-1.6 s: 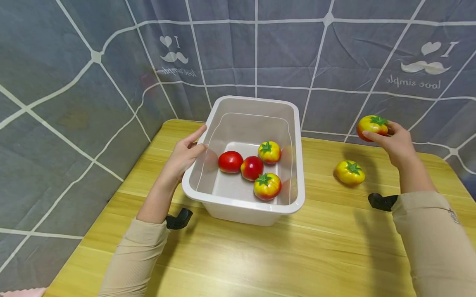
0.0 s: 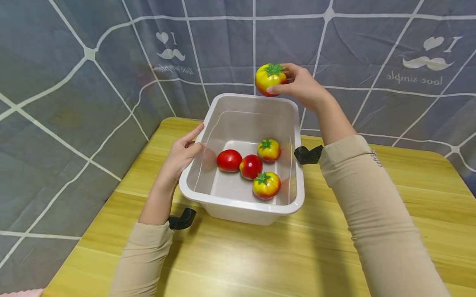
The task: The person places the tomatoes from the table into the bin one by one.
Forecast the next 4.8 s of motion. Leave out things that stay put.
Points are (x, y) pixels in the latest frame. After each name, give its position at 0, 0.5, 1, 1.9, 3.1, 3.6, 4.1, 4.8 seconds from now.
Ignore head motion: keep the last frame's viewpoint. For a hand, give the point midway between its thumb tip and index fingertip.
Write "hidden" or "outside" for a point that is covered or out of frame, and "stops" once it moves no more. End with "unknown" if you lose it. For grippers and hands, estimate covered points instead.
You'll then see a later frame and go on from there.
yellow and red tomato: (270, 80) (251, 97) (253, 109) (240, 143) stops
right hand: (269, 78) (252, 95) (252, 108) (261, 89) (350, 113) (360, 141) (358, 160) (349, 164)

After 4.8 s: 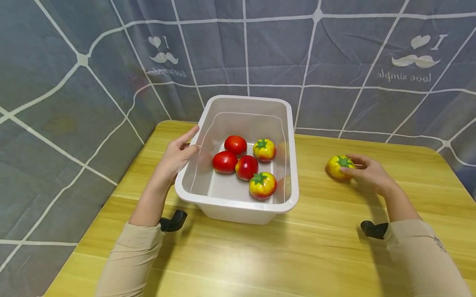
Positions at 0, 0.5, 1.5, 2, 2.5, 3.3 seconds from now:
yellow tomato with green stem: (340, 167) (333, 155) (296, 131) (269, 144) (256, 152) (242, 162)
right hand: (343, 161) (336, 149) (299, 123) (269, 139) (254, 147) (238, 158)

